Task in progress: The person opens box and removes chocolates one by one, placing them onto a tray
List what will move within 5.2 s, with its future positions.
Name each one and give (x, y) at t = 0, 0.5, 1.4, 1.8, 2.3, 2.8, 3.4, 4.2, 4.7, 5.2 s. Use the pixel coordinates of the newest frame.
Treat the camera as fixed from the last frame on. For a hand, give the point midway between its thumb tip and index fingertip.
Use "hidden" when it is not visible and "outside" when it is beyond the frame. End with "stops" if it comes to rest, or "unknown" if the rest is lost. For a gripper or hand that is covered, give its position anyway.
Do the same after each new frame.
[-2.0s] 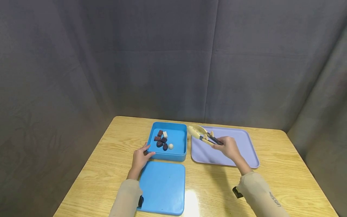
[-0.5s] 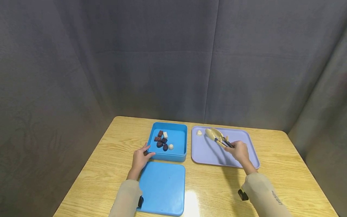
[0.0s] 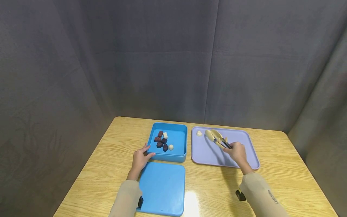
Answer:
cream-tipped tongs: (219, 139) (218, 140) (217, 141) (216, 141) (218, 142) (220, 142) (218, 143) (211, 140) (203, 140) (196, 142)
right hand: (223, 148) (221, 148) (220, 148) (220, 149) (221, 151) (224, 150) (223, 149) (218, 147) (211, 145) (204, 148)

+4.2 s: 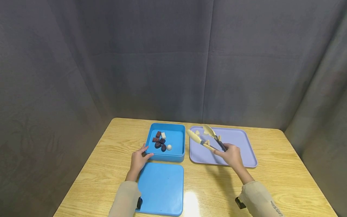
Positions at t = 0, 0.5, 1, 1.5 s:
cream-tipped tongs: (209, 139) (201, 140) (194, 142) hidden
right hand: (216, 146) (209, 145) (202, 147) unknown

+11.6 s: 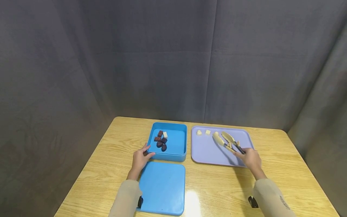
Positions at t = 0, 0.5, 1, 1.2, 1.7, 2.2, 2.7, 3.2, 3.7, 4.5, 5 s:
cream-tipped tongs: (230, 143) (230, 144) (229, 143) (227, 141) (219, 141) (211, 142) (202, 143) (196, 143) (191, 144) (184, 141) hidden
right hand: (233, 150) (234, 149) (234, 148) (232, 147) (225, 146) (218, 147) (211, 147) (204, 146) (199, 148) (192, 149) unknown

